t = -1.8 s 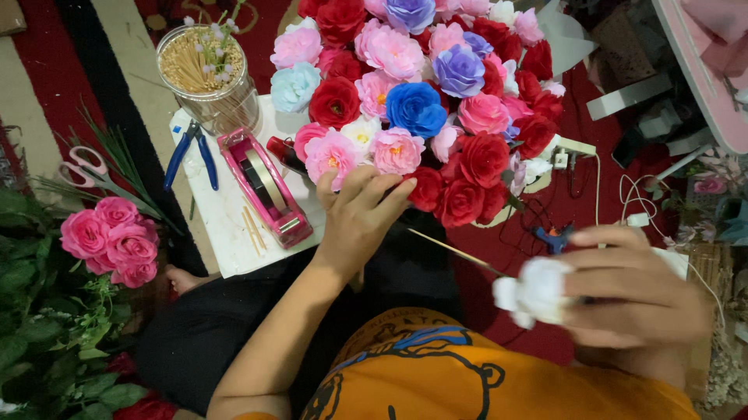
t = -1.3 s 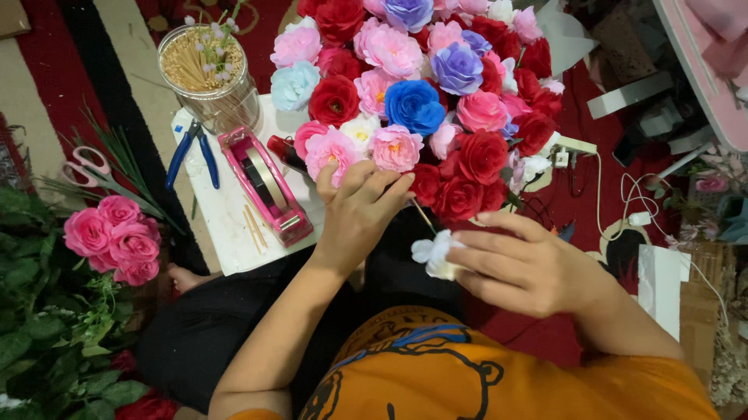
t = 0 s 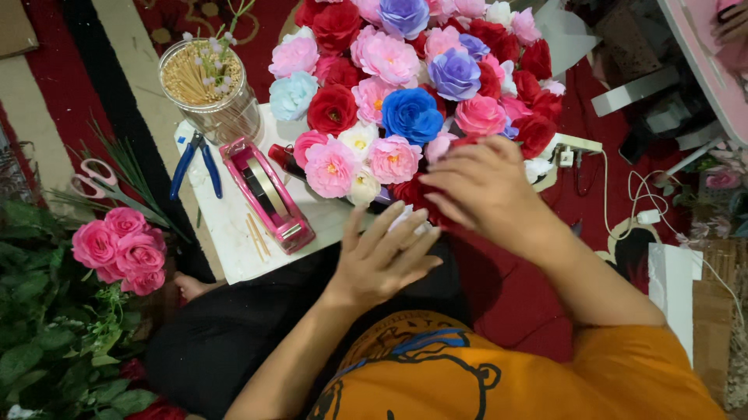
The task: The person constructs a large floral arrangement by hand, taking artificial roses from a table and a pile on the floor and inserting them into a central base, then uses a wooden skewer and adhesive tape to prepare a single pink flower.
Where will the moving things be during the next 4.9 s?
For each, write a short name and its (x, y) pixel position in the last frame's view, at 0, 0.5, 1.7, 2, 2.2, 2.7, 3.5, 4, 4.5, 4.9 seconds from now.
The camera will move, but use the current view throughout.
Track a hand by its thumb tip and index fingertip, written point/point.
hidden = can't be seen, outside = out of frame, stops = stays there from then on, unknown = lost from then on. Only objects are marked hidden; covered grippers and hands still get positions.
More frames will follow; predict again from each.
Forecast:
white flower on a skewer: (407, 219) (392, 208) hidden hidden hidden hidden hidden hidden hidden (376, 196)
small pale pink flower: (439, 147) (439, 147) (439, 147) (437, 147) (429, 164) hidden hidden (428, 158) (440, 167) (432, 170)
left hand: (444, 254)/(438, 231) (395, 218)/(406, 207) (398, 203)/(421, 185) (410, 206)/(432, 187) (432, 215)/(435, 192) (439, 219)/(430, 180) (445, 231)/(431, 188) (443, 233)/(431, 194) (444, 230)/(428, 194) (453, 235)/(442, 189)
right hand: (425, 194)/(425, 182) (425, 177)/(418, 171) (439, 171)/(428, 170) (436, 176)/(427, 171) (436, 184)/(428, 180) (448, 148)/(453, 147) (432, 164)/(441, 173) (429, 145)/(444, 146) (451, 157)/(455, 147) (442, 173)/(437, 154)

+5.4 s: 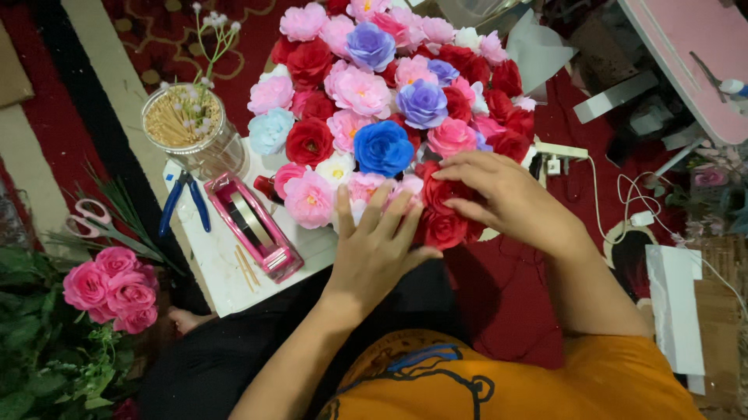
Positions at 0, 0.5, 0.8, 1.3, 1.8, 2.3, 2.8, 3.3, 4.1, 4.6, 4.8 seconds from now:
dark blue rose: (382, 148) (375, 164) (378, 156) (379, 160) (386, 164) stops
lavender rose: (422, 104) (422, 104) (423, 104) (425, 103) (427, 103) (436, 100) (436, 100) (437, 108) (442, 88) stops
large multicolored floral arrangement: (393, 124) (393, 124) (393, 124) (393, 124) (393, 124) (393, 124) (393, 124) (393, 124) (400, 121) (406, 110) (407, 110)
left hand: (446, 250)/(419, 203) (436, 250)/(411, 211) (439, 234)/(410, 168) (436, 241)/(402, 184) (428, 254)/(408, 176) (406, 274)/(391, 213) (299, 271)/(276, 245) (347, 278)/(323, 259) (311, 240)/(317, 204) (314, 243)/(334, 206) (303, 240)/(336, 199)
right hand: (444, 205)/(436, 177) (395, 181)/(372, 168) (411, 132)/(393, 119) (402, 107)/(403, 102) (412, 119)/(403, 98) (505, 179)/(504, 172) (512, 175)/(514, 158) (429, 137)/(412, 104) (604, 193)/(604, 181) (506, 179)/(485, 179) (501, 184)/(486, 183)

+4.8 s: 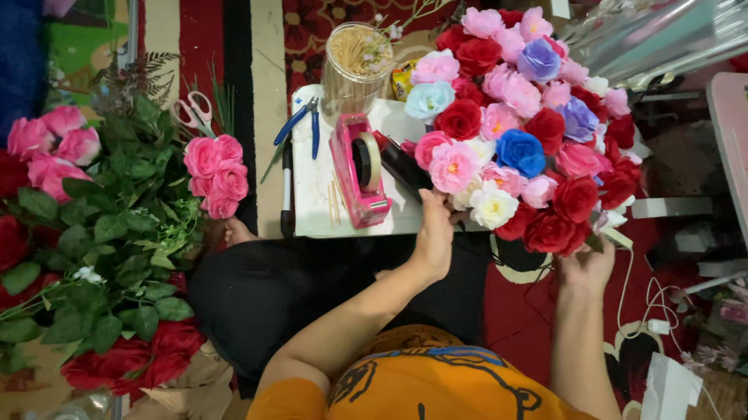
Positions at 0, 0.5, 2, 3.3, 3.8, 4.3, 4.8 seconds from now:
black cylinder with red tip: (404, 168) (404, 168) (491, 251) (415, 185) stops
bright pink rose with stem: hidden hidden hidden (359, 230) (434, 217) (415, 234) (276, 218)
left hand: (422, 191)/(457, 171) (430, 206)/(447, 190) (450, 173)/(418, 136) (364, 231)/(359, 213) (425, 267)/(383, 204) (418, 235)/(411, 222) (304, 235)/(291, 234)
right hand: (592, 221)/(575, 217) (553, 251)/(544, 247) (497, 282)/(510, 243) (427, 233)/(428, 207) (422, 237)/(426, 245) (450, 234)/(445, 210) (332, 228)/(342, 223)

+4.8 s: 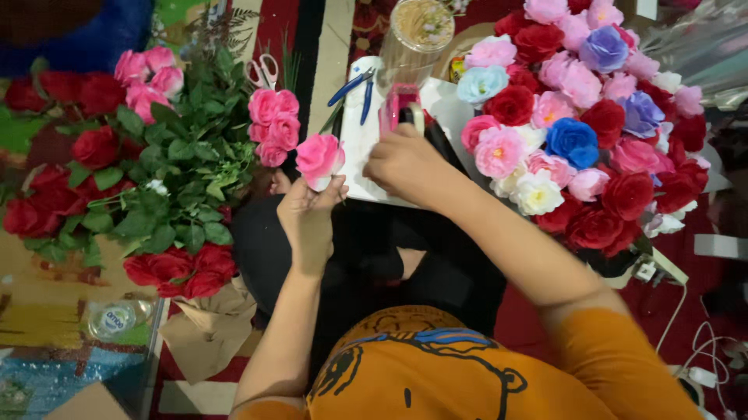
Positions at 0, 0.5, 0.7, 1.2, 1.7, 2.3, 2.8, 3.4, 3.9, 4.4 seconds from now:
bright pink rose with stem: (319, 157) (404, 155) (493, 149) (534, 197) (536, 204) (527, 197) (477, 136) (462, 133) (460, 135) (451, 146)
short wooden skewer: hidden hidden hidden hidden hidden hidden (419, 202) (430, 209) (437, 212) (437, 213)
left hand: (341, 178)/(330, 175) (400, 182)/(387, 185) (378, 162)/(378, 154) (371, 174)/(365, 172) (378, 167)/(364, 158) (364, 163)/(354, 160) (421, 191)/(426, 186) (438, 196)/(441, 190) (445, 198)/(448, 192) (440, 205)/(443, 202)
right hand: (367, 177)/(376, 174) (396, 187)/(403, 187) (453, 196)/(449, 194) (488, 230)/(488, 234) (494, 237)/(497, 247) (498, 238)/(502, 238) (449, 181)/(450, 177) (443, 184)/(442, 180) (438, 184)/(440, 189) (438, 189)/(438, 190)

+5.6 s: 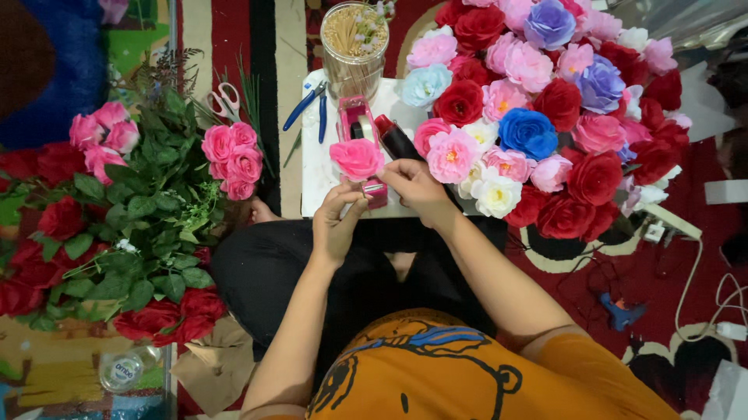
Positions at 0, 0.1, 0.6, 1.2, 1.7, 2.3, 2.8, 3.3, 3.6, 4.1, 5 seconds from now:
bright pink rose with stem: (356, 159) (357, 159) (357, 162) (356, 160) (353, 159) (354, 160) (352, 154) (345, 126) (372, 134) (397, 140) (421, 142)
short wooden skewer: hidden hidden hidden hidden hidden hidden hidden (355, 213) (373, 215) hidden hidden
piece of clear tape: hidden hidden (379, 178) (375, 190) (371, 191) (372, 192) (376, 210) (386, 219) (381, 210) (385, 209) hidden
left hand: (368, 201)/(369, 198) (368, 200)/(368, 198) (365, 202)/(368, 199) (367, 199)/(369, 196) (365, 199)/(367, 196) (364, 200)/(368, 197) (362, 201)/(365, 200) (355, 194)/(358, 191) (375, 200)/(377, 195) (388, 204)/(389, 200) (397, 207)/(401, 213)
right hand: (379, 173)/(380, 175) (377, 174)/(378, 174) (379, 167)/(384, 173) (380, 193)/(382, 199) (377, 192)/(381, 200) (378, 195)/(382, 203) (379, 209)/(384, 212) (394, 221)/(398, 218) (391, 211)/(395, 211) (387, 205)/(391, 203) (390, 209)/(400, 208)

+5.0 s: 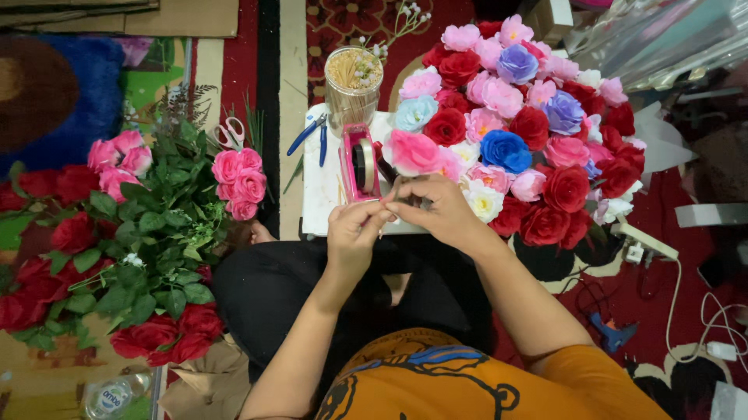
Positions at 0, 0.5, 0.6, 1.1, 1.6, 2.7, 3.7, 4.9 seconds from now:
bright pink rose with stem: (410, 152) (402, 160) (398, 159) (387, 153) (325, 187) (350, 207) (368, 148) (397, 143)
left hand: (391, 210)/(394, 216) (389, 215)/(389, 210) (385, 212)/(386, 207) (392, 219)/(384, 198) (377, 206)/(377, 205) (393, 220)/(387, 217) (396, 204)/(393, 199) (414, 202)/(416, 197)
right hand: (384, 209)/(393, 209) (384, 207)/(390, 202) (386, 207)/(389, 200) (391, 211)/(394, 203) (388, 222)/(393, 189) (392, 219)/(389, 225) (394, 219)/(386, 215) (401, 217)/(404, 213)

